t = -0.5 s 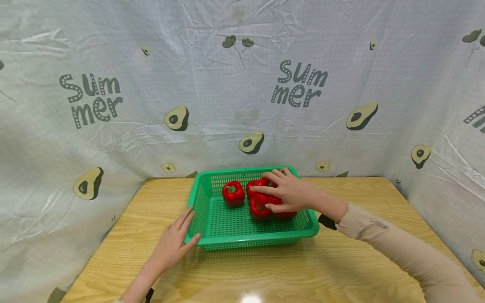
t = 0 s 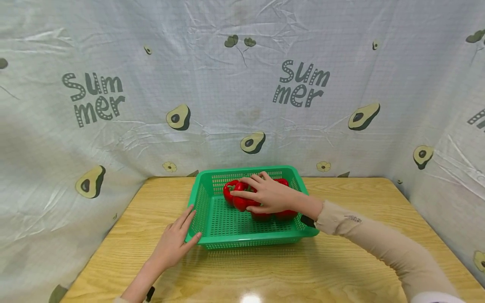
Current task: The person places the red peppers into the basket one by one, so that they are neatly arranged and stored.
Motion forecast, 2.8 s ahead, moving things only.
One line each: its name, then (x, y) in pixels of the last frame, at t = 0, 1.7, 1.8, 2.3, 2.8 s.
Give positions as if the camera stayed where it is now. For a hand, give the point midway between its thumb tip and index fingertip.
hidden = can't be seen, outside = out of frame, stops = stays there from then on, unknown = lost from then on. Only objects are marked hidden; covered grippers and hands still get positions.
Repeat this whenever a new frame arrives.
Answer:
red bell pepper: (244, 197) (237, 208) stops
right hand: (236, 201) (229, 215) (229, 216) (232, 212) unknown

